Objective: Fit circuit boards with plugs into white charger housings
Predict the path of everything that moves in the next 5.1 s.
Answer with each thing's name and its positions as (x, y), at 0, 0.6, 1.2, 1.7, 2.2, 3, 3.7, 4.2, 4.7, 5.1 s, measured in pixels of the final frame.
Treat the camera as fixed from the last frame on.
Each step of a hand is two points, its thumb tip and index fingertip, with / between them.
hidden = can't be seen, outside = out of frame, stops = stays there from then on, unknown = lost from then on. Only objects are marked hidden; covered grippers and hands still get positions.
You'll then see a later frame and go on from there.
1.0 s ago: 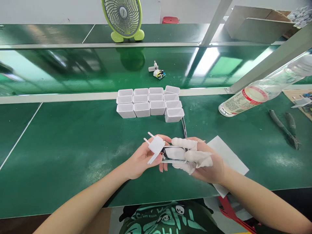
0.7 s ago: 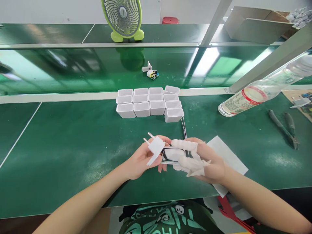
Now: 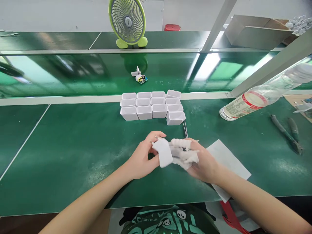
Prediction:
white charger housing: (175, 155) (169, 150) (163, 148) (166, 146) (165, 146) (179, 139) (174, 145) (162, 153) (165, 152) (163, 154)
circuit board with white plug cap: (163, 151) (164, 142) (164, 140) (168, 138) (165, 138) (174, 125) (178, 125) (161, 145) stops
left hand: (166, 154)/(166, 138) (168, 158)/(169, 150) (170, 155)/(164, 139) (139, 147)/(145, 130) (150, 150)/(153, 133) (171, 166)/(171, 137) (155, 160)/(161, 139) (146, 155)/(152, 138) (148, 155)/(154, 140) (157, 162)/(156, 139)
right hand: (179, 160)/(176, 156) (173, 153)/(173, 152) (175, 153)/(177, 158) (180, 153)/(177, 156) (177, 152)/(175, 156) (184, 132)/(176, 127) (182, 146)/(180, 140) (177, 155)/(174, 165) (175, 158)/(175, 164) (174, 160)/(171, 160)

